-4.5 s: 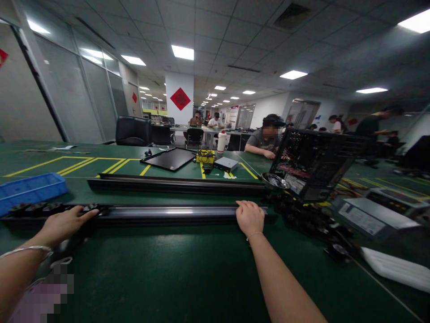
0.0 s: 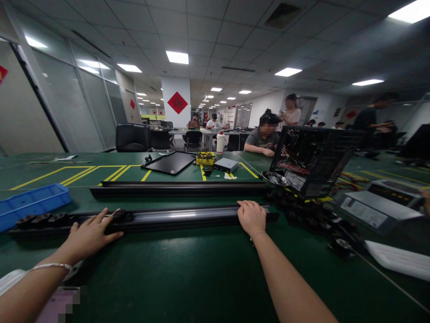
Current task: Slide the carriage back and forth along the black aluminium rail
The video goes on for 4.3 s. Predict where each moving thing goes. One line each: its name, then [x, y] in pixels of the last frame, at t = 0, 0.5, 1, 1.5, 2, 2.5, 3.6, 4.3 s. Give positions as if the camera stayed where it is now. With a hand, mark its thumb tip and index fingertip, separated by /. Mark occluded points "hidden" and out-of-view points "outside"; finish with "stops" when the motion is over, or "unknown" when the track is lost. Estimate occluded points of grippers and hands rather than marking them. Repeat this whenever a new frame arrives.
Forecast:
black wheeled carriage: [122, 215] [123, 216] [124, 216] [126, 216] [128, 216] [129, 217] [135, 216] [139, 216]
left hand: [118, 230]/[113, 213] [121, 230]/[115, 212] [120, 231]/[116, 213] [122, 230]/[118, 211] [126, 231]/[119, 213] [128, 230]/[120, 213] [133, 231]/[130, 211] [137, 231]/[133, 210]

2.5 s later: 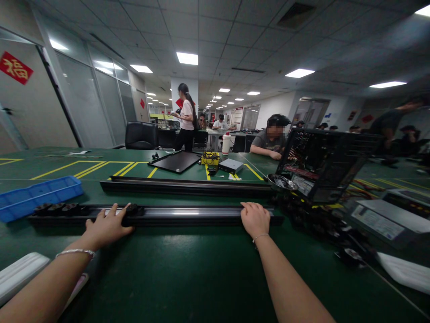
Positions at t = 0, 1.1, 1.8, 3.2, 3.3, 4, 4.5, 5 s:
black wheeled carriage: [134, 211] [140, 211] [144, 211] [159, 210] [159, 210] [161, 211] [166, 211] [170, 210]
left hand: [133, 224]/[126, 206] [138, 225]/[136, 205] [142, 225]/[138, 204] [157, 225]/[153, 205] [157, 224]/[153, 205] [159, 224]/[156, 206] [163, 225]/[162, 206] [167, 224]/[164, 205]

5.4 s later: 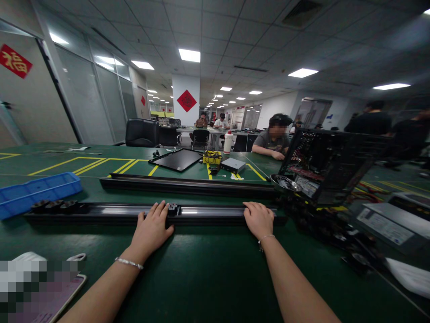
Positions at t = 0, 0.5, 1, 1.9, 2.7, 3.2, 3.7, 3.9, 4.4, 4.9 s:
black wheeled carriage: [173, 209] [175, 209] [177, 209] [178, 210] [182, 210] [184, 210] [184, 209] [186, 209] [190, 209] [190, 208]
left hand: [170, 224]/[169, 205] [173, 223]/[170, 205] [175, 224]/[173, 205] [176, 224]/[175, 205] [181, 224]/[178, 205] [182, 225]/[180, 205] [182, 226]/[180, 205] [184, 226]/[182, 204] [188, 227]/[186, 204] [189, 227]/[187, 205]

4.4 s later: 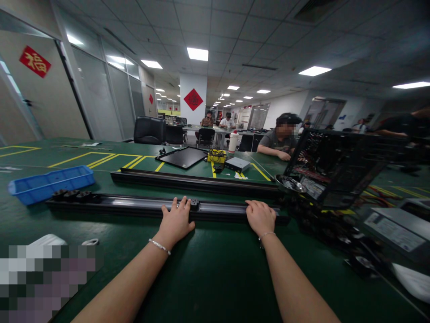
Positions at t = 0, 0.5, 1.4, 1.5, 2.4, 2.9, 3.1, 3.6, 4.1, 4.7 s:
black wheeled carriage: [194, 205] [194, 204] [198, 205] [198, 205] [203, 205] [203, 205] [203, 205] [206, 206] stops
left hand: [192, 221]/[190, 200] [192, 221]/[191, 200] [197, 222]/[195, 201] [197, 222]/[195, 200] [200, 220]/[198, 201] [199, 220]/[199, 201] [199, 220]/[199, 201] [199, 219]/[200, 202] [200, 220]/[202, 203] unknown
right hand: [251, 206]/[246, 203] [251, 206]/[246, 202] [251, 206]/[246, 202] [251, 206]/[246, 203] [214, 219]/[208, 209] [213, 224]/[206, 211] [213, 223]/[206, 211] [217, 222]/[209, 211] stops

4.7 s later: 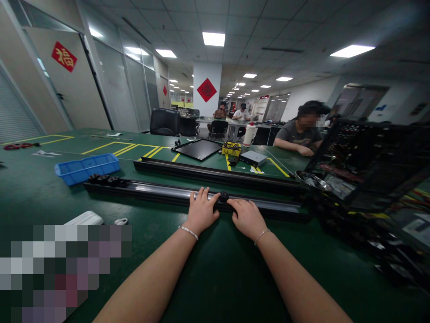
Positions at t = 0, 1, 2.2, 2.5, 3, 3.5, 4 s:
black wheeled carriage: [224, 197] [224, 197] [228, 198] [231, 198] [232, 198] [234, 198] [237, 199]
right hand: [236, 214]/[227, 202] [239, 214]/[228, 203] [244, 214]/[232, 203] [246, 214]/[234, 203] [248, 214]/[236, 203] [251, 213]/[239, 203] [252, 213]/[241, 204]

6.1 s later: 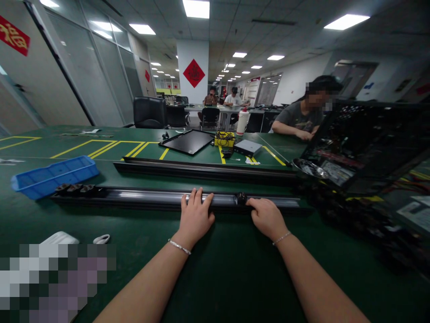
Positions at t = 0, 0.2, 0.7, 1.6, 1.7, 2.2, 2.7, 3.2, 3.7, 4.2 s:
black wheeled carriage: [241, 199] [241, 199] [244, 199] [248, 200] [248, 200] [252, 199] [259, 199] [263, 200] [267, 200] [270, 200]
right hand: [256, 209]/[247, 207] [256, 209]/[246, 207] [258, 208]/[248, 207] [261, 206]/[252, 206] [262, 206]/[254, 207] [266, 205]/[258, 208] [272, 206]/[265, 208] [277, 206]/[269, 207] [281, 205]/[273, 207] [265, 197]/[265, 192]

